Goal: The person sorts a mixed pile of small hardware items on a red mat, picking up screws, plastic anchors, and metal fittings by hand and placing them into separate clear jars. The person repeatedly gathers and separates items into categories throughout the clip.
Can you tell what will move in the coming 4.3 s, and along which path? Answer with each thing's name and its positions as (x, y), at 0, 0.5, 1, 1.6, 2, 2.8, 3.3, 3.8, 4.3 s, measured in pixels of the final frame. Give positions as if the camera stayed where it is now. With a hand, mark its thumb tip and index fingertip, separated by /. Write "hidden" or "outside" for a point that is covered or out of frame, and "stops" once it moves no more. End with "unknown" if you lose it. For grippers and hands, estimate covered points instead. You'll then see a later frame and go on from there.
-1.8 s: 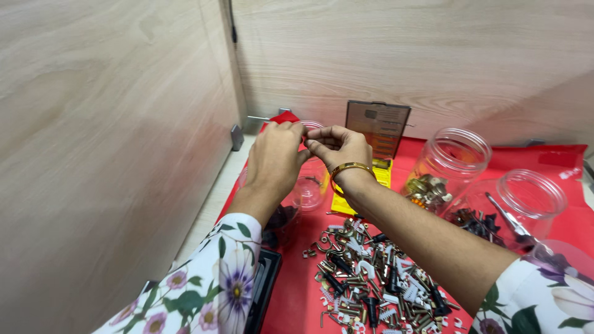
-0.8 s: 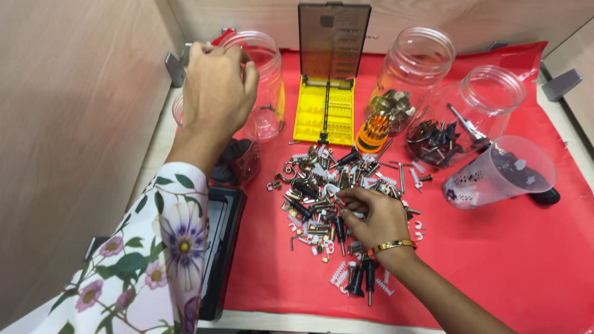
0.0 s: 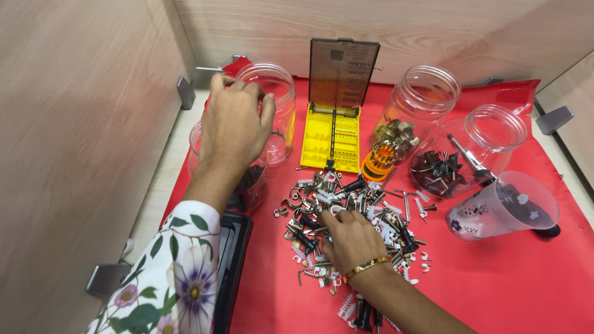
small bunch of metal screws: hidden (327, 220) (330, 200) (322, 186) (299, 64) hidden hidden hidden hidden
left hand: (270, 95)/(260, 101) (268, 95)/(257, 100) (267, 99)/(256, 100) (266, 105)/(253, 100) (260, 106)/(244, 76) (249, 105)/(227, 53) (251, 106)/(227, 55) (252, 105)/(230, 56) (277, 133)/(280, 111)
right hand: (326, 243)/(326, 221) (326, 230)/(333, 221) (340, 197)/(332, 195) (316, 185)/(311, 182) (278, 64)/(277, 62) (268, 67)/(265, 61) (261, 64)/(257, 48) (265, 70)/(261, 55) (392, 201)/(390, 190)

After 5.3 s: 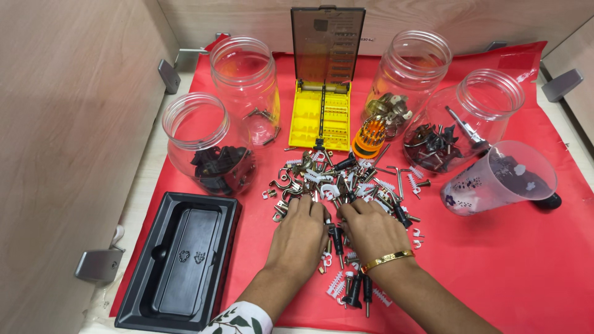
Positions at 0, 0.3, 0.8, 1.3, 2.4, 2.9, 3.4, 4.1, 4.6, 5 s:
left hand: (320, 230)/(318, 216) (325, 237)/(329, 218) (329, 224)/(323, 219) (304, 210)/(308, 201) (307, 206)/(314, 195) (286, 195)/(307, 192) (292, 191)/(309, 189) (297, 189)/(308, 190) (310, 185)/(322, 187) (307, 187)/(319, 190)
right hand: (347, 226)/(346, 215) (355, 228)/(347, 213) (342, 211)/(340, 199) (344, 219)/(333, 206) (363, 176)/(356, 173) (330, 194)/(322, 161) (339, 192)/(342, 179) (344, 195)/(350, 181) (348, 194)/(356, 179) (347, 188)/(359, 182)

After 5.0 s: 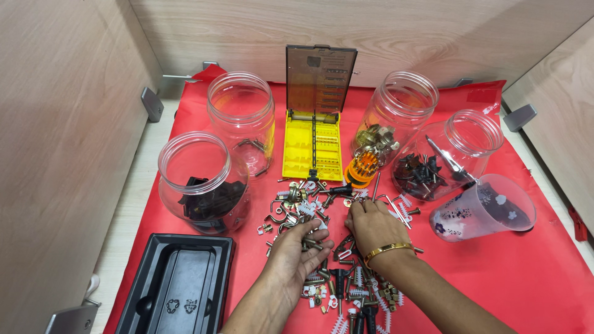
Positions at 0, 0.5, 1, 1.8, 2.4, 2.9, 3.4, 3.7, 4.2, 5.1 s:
handful of metal screws: (312, 243) (311, 240) (307, 243) (281, 266) (171, 83) (214, 60) (225, 68) (230, 72) (238, 77) hidden
left hand: (309, 223)/(320, 225) (308, 219)/(318, 221) (298, 223)/(315, 221) (275, 238)/(288, 238) (188, 59)/(201, 74) (227, 51)/(223, 61) (235, 66)/(229, 75) (225, 53)/(233, 62) stops
right hand: (347, 222)/(358, 216) (332, 206)/(337, 207) (304, 223)/(309, 217) (269, 134)/(276, 129) (231, 98)/(239, 86) (245, 98)/(245, 79) (247, 100)/(246, 83) (243, 75)/(244, 65) (230, 86)/(230, 69) (264, 86)/(272, 79)

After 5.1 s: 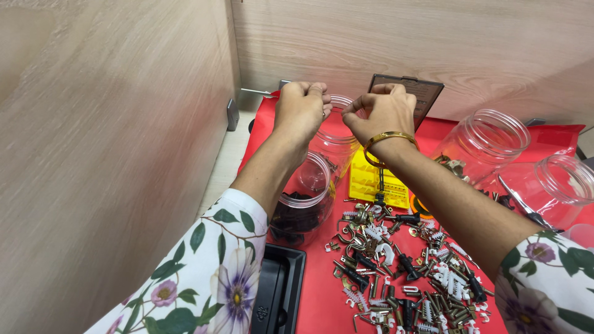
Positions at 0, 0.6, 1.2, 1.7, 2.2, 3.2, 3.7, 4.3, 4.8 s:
pile of mixed screws, anchors and clips: (408, 276) (408, 276) (408, 276) (408, 276) (408, 276) (410, 286) (421, 287) (415, 277) (409, 270)
left hand: (319, 84)/(327, 90) (319, 81)/(331, 84) (330, 87)/(337, 92) (331, 87)/(345, 97) (337, 88)/(337, 87) outside/(397, 290) outside/(419, 299) (407, 317)/(399, 273) (415, 300)/(399, 258)
right hand: (345, 116)/(352, 111) (327, 114)/(336, 103) (339, 124)/(347, 117) (331, 108)/(335, 98) (340, 113)/(349, 106) outside/(485, 279) outside/(462, 291) (433, 327)/(442, 278) (418, 285)/(416, 264)

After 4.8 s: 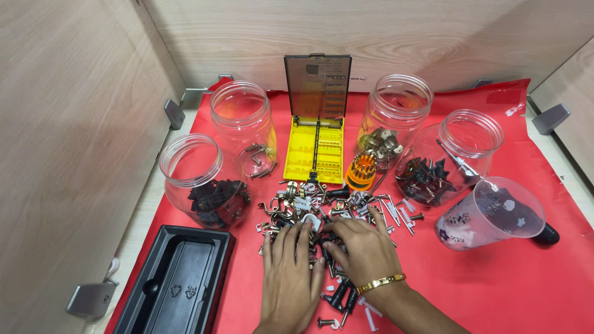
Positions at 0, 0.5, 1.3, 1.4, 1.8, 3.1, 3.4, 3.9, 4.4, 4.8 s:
pile of mixed screws, anchors and clips: (327, 234) (342, 252) stops
black plastic-sleeved bolt: (325, 238) (345, 252) (463, 131) (467, 127) hidden hidden hidden hidden hidden hidden
brass metal fitting: hidden hidden hidden hidden hidden (311, 200) (327, 183) (407, 81) hidden hidden
left hand: (322, 260)/(306, 223) (340, 258)/(337, 240) (466, 139)/(465, 120) (473, 129)/(472, 115) (459, 149)/(478, 106) (309, 204)/(309, 194) (339, 178)/(339, 170) (409, 91)/(412, 75) (400, 96)/(408, 90) (341, 190)/(331, 168)
right hand: (329, 246)/(328, 227) (348, 261)/(351, 243) (467, 140)/(482, 124) (472, 136)/(485, 123) (478, 135)/(478, 121) (474, 133)/(465, 134) (473, 134)/(466, 134) (471, 137)/(466, 138) (470, 137)/(467, 139) (476, 130)/(469, 130)

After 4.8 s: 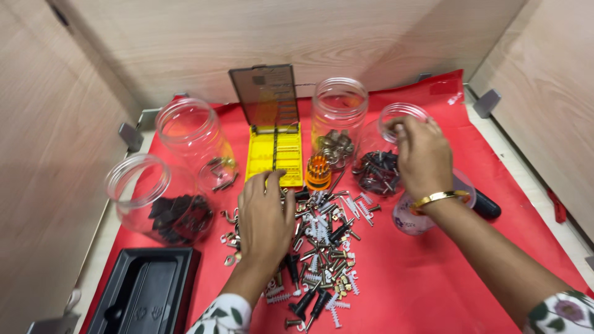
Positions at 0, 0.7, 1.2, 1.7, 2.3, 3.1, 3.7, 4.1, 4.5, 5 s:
pile of mixed screws, anchors and clips: (304, 250) (285, 251) (272, 250) (275, 253) (272, 253) (268, 257) (271, 264) (279, 269) (274, 271) (272, 276)
left hand: (289, 192)/(278, 173) (283, 215)/(254, 185) (288, 212)/(260, 185) (288, 228)/(264, 195) (284, 240)/(265, 201) (284, 243)/(264, 198) (286, 231)/(268, 192) (278, 253)/(267, 218) (240, 261)/(225, 235) (234, 268)/(220, 245)
right hand: (398, 123)/(394, 124) (317, 211)/(336, 179) (298, 249)/(306, 211) (292, 225)/(307, 194) (271, 220)/(282, 186) (280, 238)/(289, 208) (299, 255)/(313, 215) (299, 234)/(306, 206) (294, 221)/(292, 211) (272, 216)/(270, 208)

